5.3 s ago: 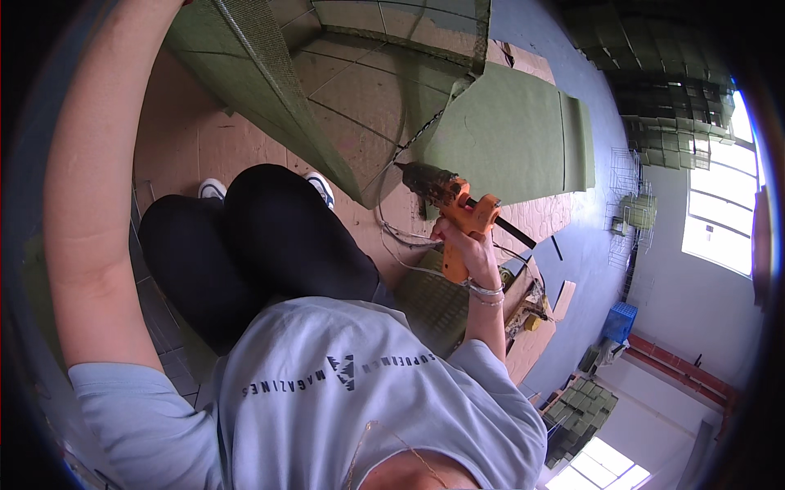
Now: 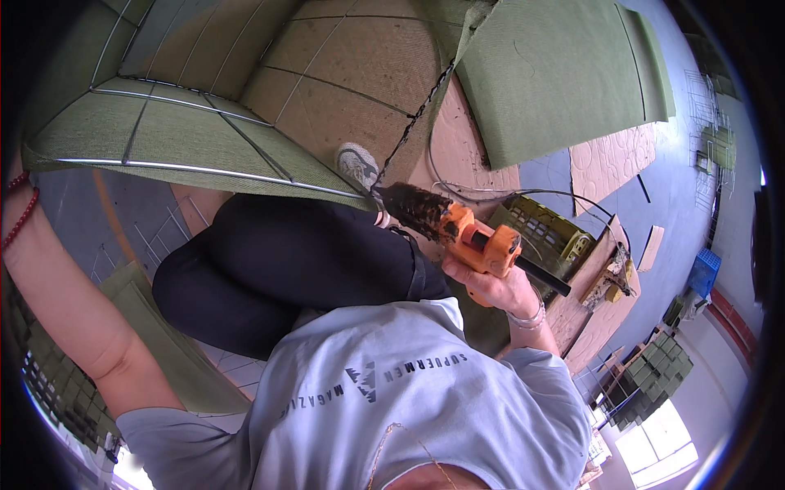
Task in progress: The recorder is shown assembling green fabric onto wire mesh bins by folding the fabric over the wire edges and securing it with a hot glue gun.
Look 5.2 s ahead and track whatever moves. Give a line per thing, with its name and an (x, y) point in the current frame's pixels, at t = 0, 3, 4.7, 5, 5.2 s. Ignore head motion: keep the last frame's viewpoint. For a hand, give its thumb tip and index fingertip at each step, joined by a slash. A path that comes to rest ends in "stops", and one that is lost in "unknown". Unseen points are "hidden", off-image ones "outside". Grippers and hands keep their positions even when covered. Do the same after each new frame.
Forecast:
orange hot glue gun: (451, 229) (426, 243) (406, 238) (415, 243) (410, 246)
right hand: (444, 270)/(445, 250) (418, 287)/(424, 259) (398, 288)/(404, 246) (406, 290)/(414, 255) (405, 293)/(409, 255)

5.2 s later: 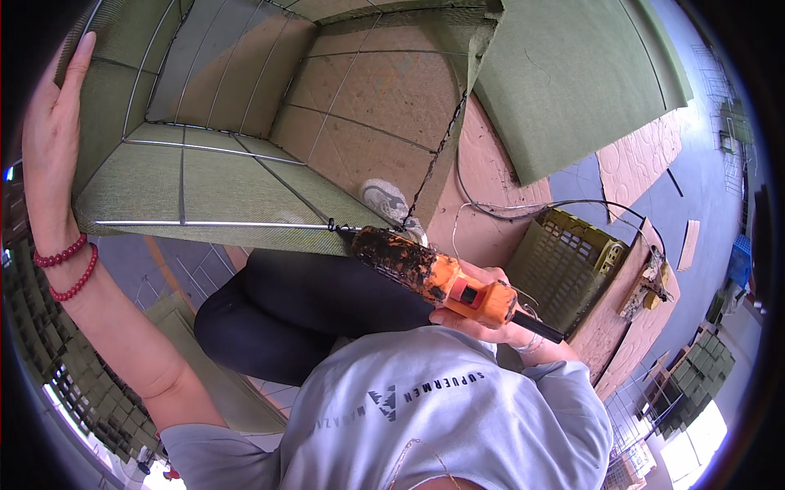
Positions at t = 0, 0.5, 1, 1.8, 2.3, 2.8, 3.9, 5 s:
orange hot glue gun: (435, 274) (429, 272) (421, 278) (402, 275) (404, 273) (406, 275) (500, 251) (627, 338)
right hand: (432, 318)/(435, 283) (423, 319)/(423, 276) (413, 321)/(415, 278) (404, 320)/(397, 271) (403, 319)/(397, 272) (405, 317)/(405, 276) (487, 286)/(481, 258) (632, 343)/(628, 327)

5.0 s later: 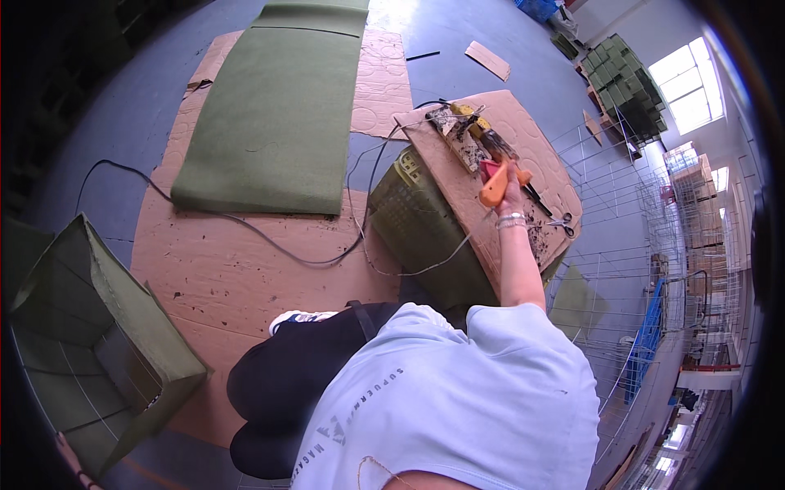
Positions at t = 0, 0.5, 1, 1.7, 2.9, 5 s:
orange hot glue gun: (493, 171) (468, 173) stops
wire bin covered in green fabric: hidden (97, 348) (106, 349) (132, 351) (147, 349) (142, 362)
right hand: (513, 162)/(500, 160) (481, 151)/(475, 149) (85, 256)/(105, 264) (85, 237)/(95, 229) (102, 220)/(99, 206) (579, 300)/(571, 306)

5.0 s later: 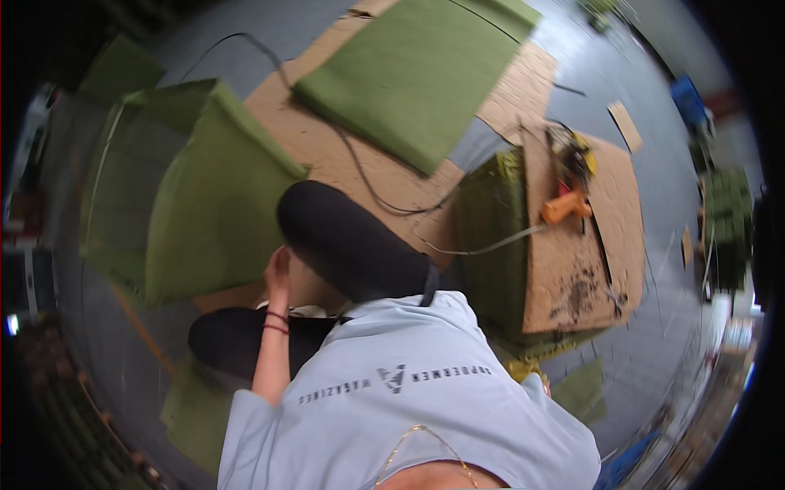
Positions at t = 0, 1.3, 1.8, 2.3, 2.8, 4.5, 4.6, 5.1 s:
wire bin covered in green fabric: (184, 190) (184, 190) (184, 190) (184, 190) (176, 178) (172, 184) (174, 174) (175, 179)
left hand: (276, 246)/(280, 238) (156, 317)/(94, 189) (157, 297)/(137, 296) (158, 275)/(152, 282) (161, 270)/(156, 272) (172, 298)/(168, 302) (169, 296)/(166, 302) (170, 286)/(164, 294)
right hand: (577, 391)/(567, 392) (173, 254)/(160, 180) (162, 222)/(140, 207) (159, 227)/(157, 219) (168, 226)/(166, 216) (170, 249)/(194, 221) (162, 248)/(188, 221) (192, 178)/(179, 177)

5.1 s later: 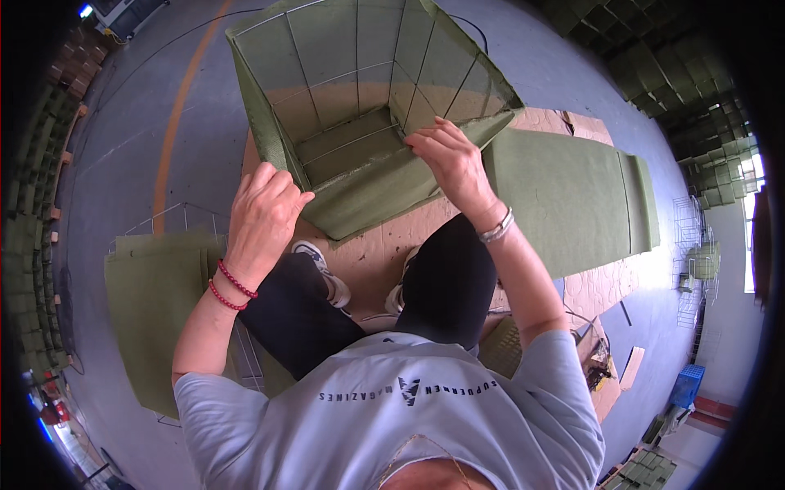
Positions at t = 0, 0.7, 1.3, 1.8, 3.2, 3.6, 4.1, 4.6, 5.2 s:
wire bin covered in green fabric: (365, 113) (367, 98) (371, 100) (368, 98) (359, 138) (363, 120) (364, 123) (364, 122) (365, 115)
left hand: (306, 199)/(292, 198) (331, 193)/(331, 174) (340, 169)/(326, 175) (362, 160)/(356, 156) (375, 154)/(385, 133) (382, 140)/(380, 132) (373, 148)/(373, 139) (375, 127)/(362, 139) (396, 138)/(396, 147)
right hand: (421, 151)/(414, 138) (362, 174)/(358, 164) (428, 148)/(423, 126) (403, 138)/(402, 135) (417, 141)/(413, 130) (409, 132)/(407, 127) (386, 144)/(384, 137) (404, 128)/(422, 130) (398, 135)/(412, 148)

